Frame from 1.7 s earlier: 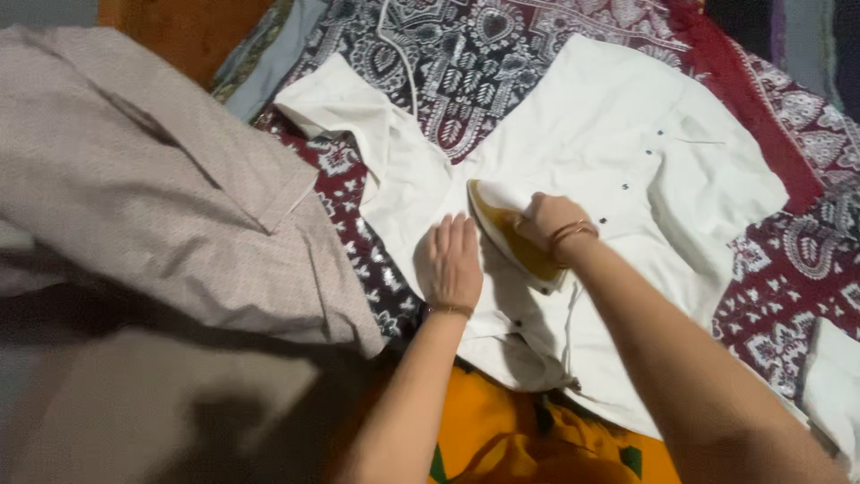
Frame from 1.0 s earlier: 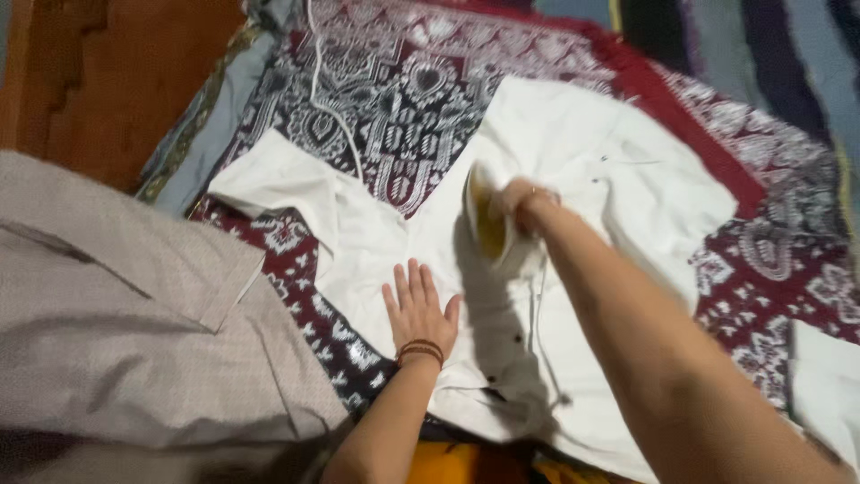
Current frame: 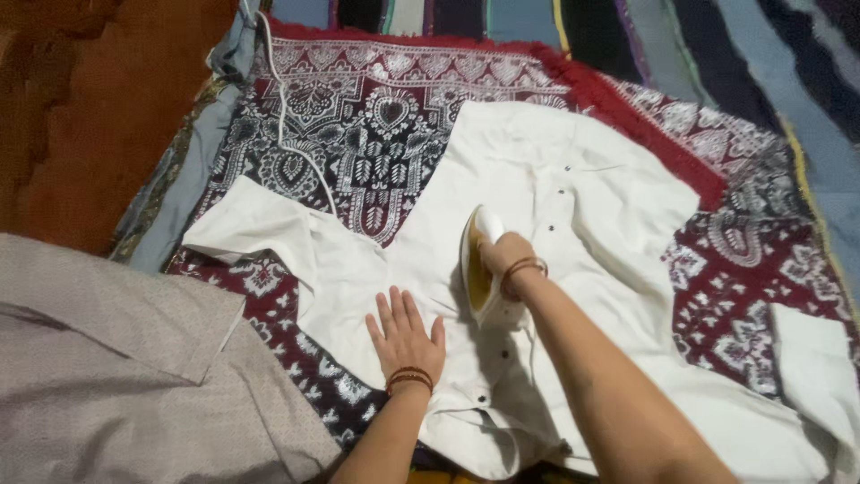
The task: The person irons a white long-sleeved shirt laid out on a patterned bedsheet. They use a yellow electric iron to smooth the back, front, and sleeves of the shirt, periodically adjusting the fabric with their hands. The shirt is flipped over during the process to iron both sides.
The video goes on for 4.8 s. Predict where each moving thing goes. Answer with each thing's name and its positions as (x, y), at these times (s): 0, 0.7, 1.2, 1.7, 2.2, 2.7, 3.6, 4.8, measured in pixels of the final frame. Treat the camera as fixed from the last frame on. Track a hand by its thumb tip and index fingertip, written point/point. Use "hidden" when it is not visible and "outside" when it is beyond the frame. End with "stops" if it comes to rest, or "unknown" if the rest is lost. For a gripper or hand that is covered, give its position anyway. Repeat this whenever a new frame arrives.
yellow and white electric iron: (486, 265) (471, 272) (460, 207) (452, 244) (454, 290) (449, 196) (552, 257) (569, 257)
left hand: (438, 319)/(402, 290) (438, 317)/(404, 287) (438, 318)/(406, 288) (425, 312)/(402, 284) (419, 321)/(401, 288) (425, 312)/(402, 284) (416, 325)/(394, 299) (576, 252)/(563, 217)
right hand: (481, 236)/(496, 251) (471, 251)/(479, 265) (454, 185)/(463, 196) (445, 218)/(456, 232) (445, 268)/(463, 277) (441, 168)/(451, 178) (553, 228)/(556, 245) (612, 340)/(633, 318)

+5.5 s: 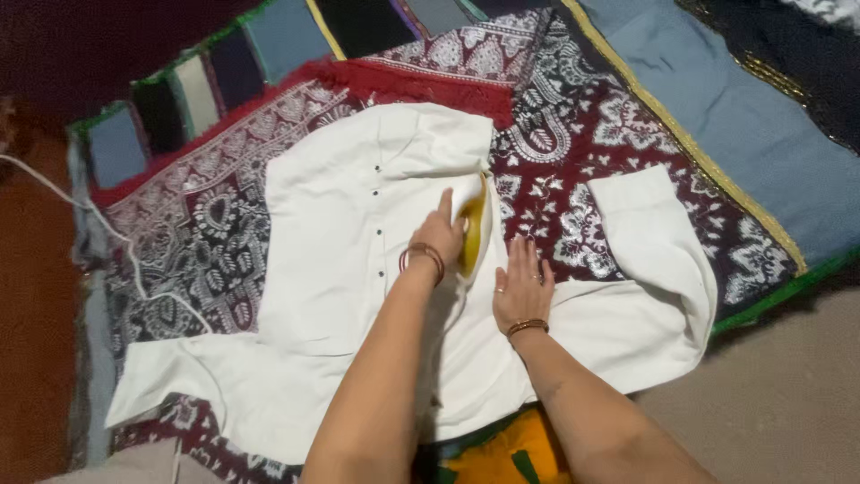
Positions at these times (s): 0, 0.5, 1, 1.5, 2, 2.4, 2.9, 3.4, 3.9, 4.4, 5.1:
yellow and white electric iron: (464, 229) (469, 270) (424, 326) (405, 250) (401, 239) (423, 308) (376, 297) (291, 315) (208, 454) outside (198, 482)
left hand: (462, 224)/(448, 191) (463, 269)/(451, 235) (419, 327)/(401, 295) (402, 244)/(379, 220) (402, 233)/(378, 210) (422, 301)/(399, 272) (386, 291)/(363, 264) (303, 297)/(278, 281) (233, 422)/(209, 410) (212, 445)/(186, 444) (226, 446)/(197, 443)
right hand: (501, 270)/(515, 238) (511, 269)/(522, 239) (507, 269)/(519, 239) (506, 270)/(515, 240) (504, 269)/(512, 239) (504, 270)/(512, 242) (511, 274)/(517, 243) (513, 269)/(520, 238) (390, 372)/(383, 345) (389, 378)/(380, 354) (390, 384)/(381, 354)

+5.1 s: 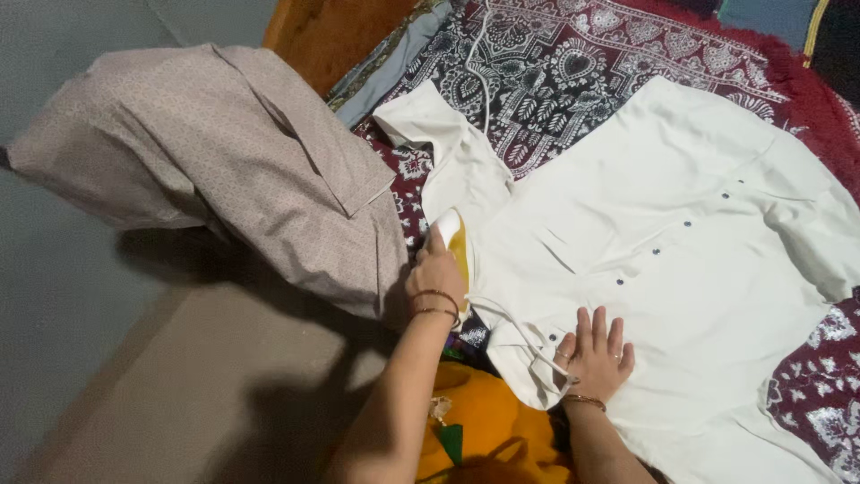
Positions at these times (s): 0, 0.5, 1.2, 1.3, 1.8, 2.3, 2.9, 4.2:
yellow and white electric iron: (450, 255) (410, 223) (414, 231) (414, 231) (415, 250) stops
white long-sleeved shirt: (652, 255) (652, 255) (685, 246) (687, 255) (757, 343) (735, 428) outside (742, 370)
left hand: (451, 246)/(430, 221) (395, 220)/(386, 205) (395, 236)/(393, 238) (401, 236)/(391, 237) (615, 331)/(614, 299) outside/(604, 408) outside (547, 402)/(563, 378)
right hand: (571, 337)/(584, 312) (504, 335)/(507, 322) (668, 266)/(676, 257) (678, 277)/(685, 270) (689, 343)/(719, 313) outside outside outside

